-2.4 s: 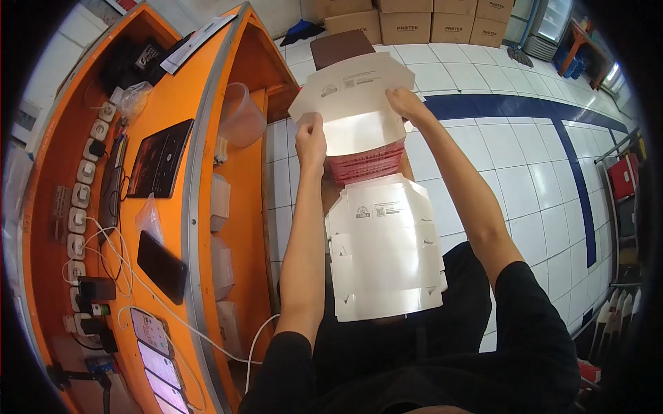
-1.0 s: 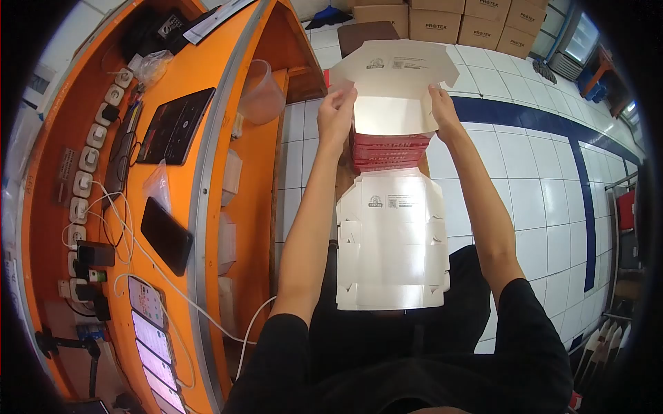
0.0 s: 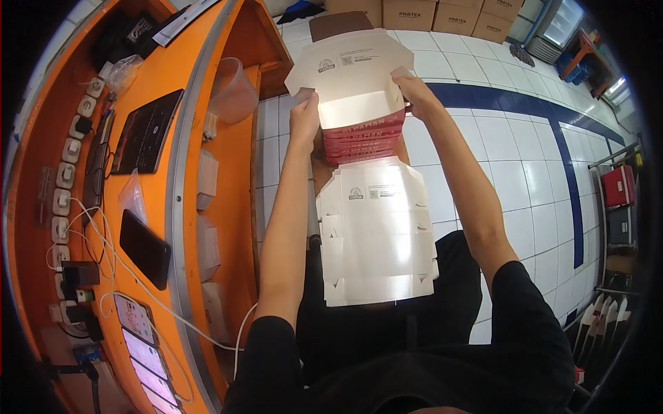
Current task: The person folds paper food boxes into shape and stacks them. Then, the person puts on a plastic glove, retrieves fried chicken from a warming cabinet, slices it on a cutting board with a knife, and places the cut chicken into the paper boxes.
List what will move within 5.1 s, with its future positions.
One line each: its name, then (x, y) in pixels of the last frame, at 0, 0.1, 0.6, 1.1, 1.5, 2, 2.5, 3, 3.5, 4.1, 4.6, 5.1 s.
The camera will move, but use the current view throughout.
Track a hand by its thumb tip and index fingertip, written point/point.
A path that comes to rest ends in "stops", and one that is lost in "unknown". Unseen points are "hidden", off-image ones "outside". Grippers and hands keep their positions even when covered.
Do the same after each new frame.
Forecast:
red and white paper food box: (375, 235) (375, 235) (375, 235) (375, 235) (375, 235) (375, 235) (375, 235) (375, 235) (373, 240) (378, 250) (375, 251) (375, 243)
left hand: (315, 92)/(322, 101) (316, 95)/(322, 104) (306, 97)/(311, 108) (335, 233)/(316, 225) (334, 233)/(313, 224) (335, 233)/(313, 225) (334, 233)/(313, 225) (335, 234)/(313, 226) (328, 238)/(307, 229) (344, 291)/(323, 271) (362, 297)/(350, 275) (405, 257)/(398, 254)
right hand: (392, 75)/(388, 83) (391, 77)/(386, 85) (388, 87)/(394, 82) (382, 134)/(388, 104) (381, 137)/(382, 110) (382, 143)/(377, 115) (375, 150)/(363, 118) (369, 157)/(352, 131) (411, 212)/(437, 187) (417, 276)/(438, 257) (405, 284)/(413, 272) (418, 296)/(419, 279)

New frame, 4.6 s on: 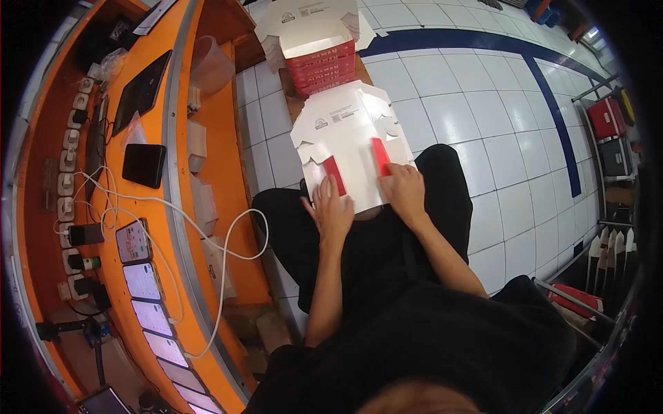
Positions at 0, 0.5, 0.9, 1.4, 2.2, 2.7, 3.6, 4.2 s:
red and white paper food box: (350, 153) (350, 149) (350, 147) (349, 148) (349, 147) (344, 144) (358, 153) (355, 167)
left hand: (345, 199)/(330, 177) (381, 158)/(375, 159) (383, 162)/(386, 153) (316, 162)/(306, 154) (335, 170)/(335, 161) (342, 162)/(338, 160) (325, 168)/(324, 169) (325, 184)/(318, 182)
right hand: (383, 178)/(389, 166) (398, 185)/(393, 166) (396, 178)/(397, 171) (403, 170)/(402, 161) (405, 171)/(406, 163) (361, 201)/(363, 196) (348, 198)/(348, 191) (388, 134)/(395, 125)

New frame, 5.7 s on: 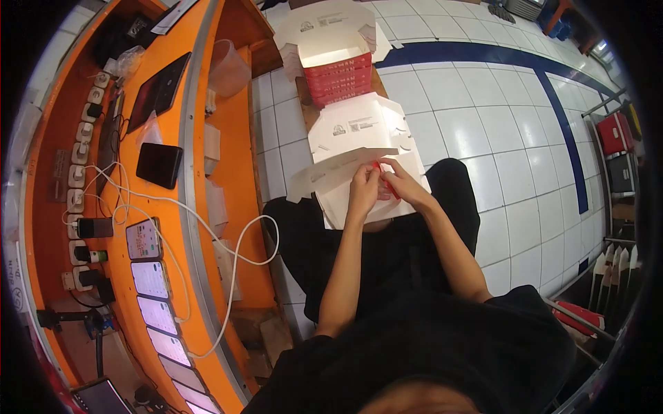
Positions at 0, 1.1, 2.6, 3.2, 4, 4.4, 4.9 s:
red and white paper food box: (347, 184) (324, 38) stops
red and white paper food box: (359, 137) (359, 137) (364, 165) (362, 162) (364, 160) (364, 156) (350, 164)
left hand: (375, 169)/(380, 171) (290, 45)/(293, 48) (332, 198)/(322, 186) (351, 195)/(347, 183) (399, 185)/(399, 174) (314, 183)/(308, 179) (346, 177)/(345, 175)
right hand: (383, 174)/(377, 166) (351, 18)/(349, 29) (413, 174)/(420, 166) (401, 200)/(395, 183) (403, 187)/(404, 181) (413, 177)/(413, 173) (393, 198)/(398, 177)

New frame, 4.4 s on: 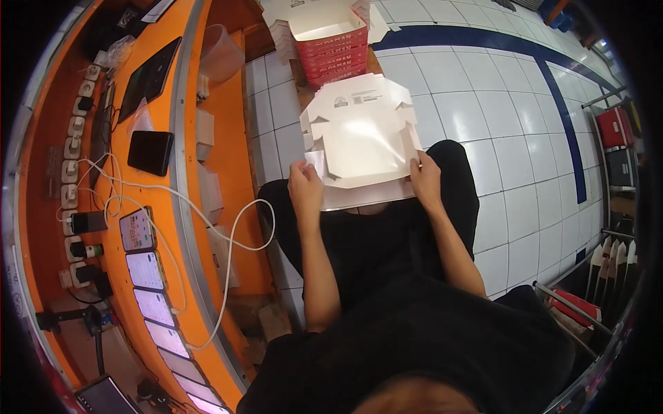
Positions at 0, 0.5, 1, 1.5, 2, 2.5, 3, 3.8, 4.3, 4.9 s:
red and white paper food box: (363, 137) (353, 144) (344, 133) (360, 146) (366, 156) (370, 155) (372, 156) (355, 158) (348, 153) (317, 9)
left hand: (310, 165)/(305, 161) (343, 159)/(342, 156) (364, 162)/(354, 161) (326, 157)/(323, 161) (326, 165)/(328, 169) (336, 169)/(333, 168) (341, 172)/(337, 172) (391, 154)/(389, 157) (374, 144)/(380, 148) (275, 27)/(285, 32)
right hand: (412, 159)/(412, 154) (392, 180)/(398, 158) (372, 185)/(378, 184) (350, 198)/(353, 191) (348, 192)/(347, 177) (341, 188)/(339, 168) (340, 183)/(339, 176) (395, 136)/(399, 141) (387, 146)/(381, 142) outside

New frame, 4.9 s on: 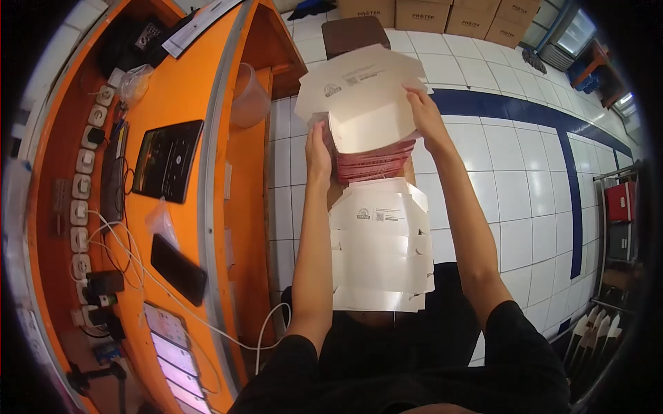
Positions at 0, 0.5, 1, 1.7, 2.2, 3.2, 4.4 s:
red and white paper food box: (366, 110) (367, 125) (368, 123) (386, 128) (397, 108) (376, 63) (376, 63)
stack of nested red paper boxes: (373, 166) (371, 158) (371, 155) (346, 152) (354, 142) (334, 66) (334, 66)
left hand: (314, 123)/(323, 121) (328, 122)/(327, 118) (328, 116)/(326, 110) (306, 150)/(312, 147) (316, 156)/(326, 158) (323, 212)/(312, 197) outside
right hand: (412, 93)/(406, 88) (408, 93)/(400, 96) (409, 96)/(400, 99) (411, 107)/(409, 115) (405, 104)/(407, 106) (388, 117)/(376, 127) (462, 355)/(466, 350)

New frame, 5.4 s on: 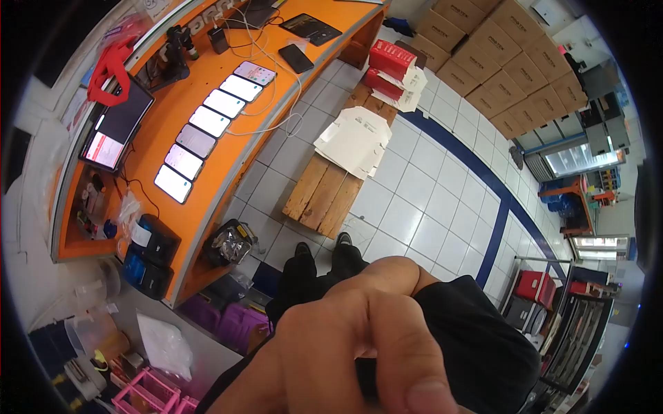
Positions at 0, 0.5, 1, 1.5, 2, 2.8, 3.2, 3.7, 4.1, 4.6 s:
left hand: (267, 328)/(265, 324) (258, 290)/(255, 286) (312, 296)/(308, 293) (340, 259)/(336, 256) (399, 193)/(397, 192) (490, 205)/(487, 205) (520, 223)/(517, 222) (576, 323)/(575, 326) (575, 347)/(575, 349) (573, 353)/(573, 355)
right hand: (412, 402)/outside (547, 334)/outside (631, 277)/(629, 291) (625, 263)/(626, 266) (625, 242)/(627, 233) (611, 314)/(615, 303) (604, 326)/(607, 317) (577, 346)/(582, 340) (572, 359)/(577, 353) (573, 362)/(577, 357)

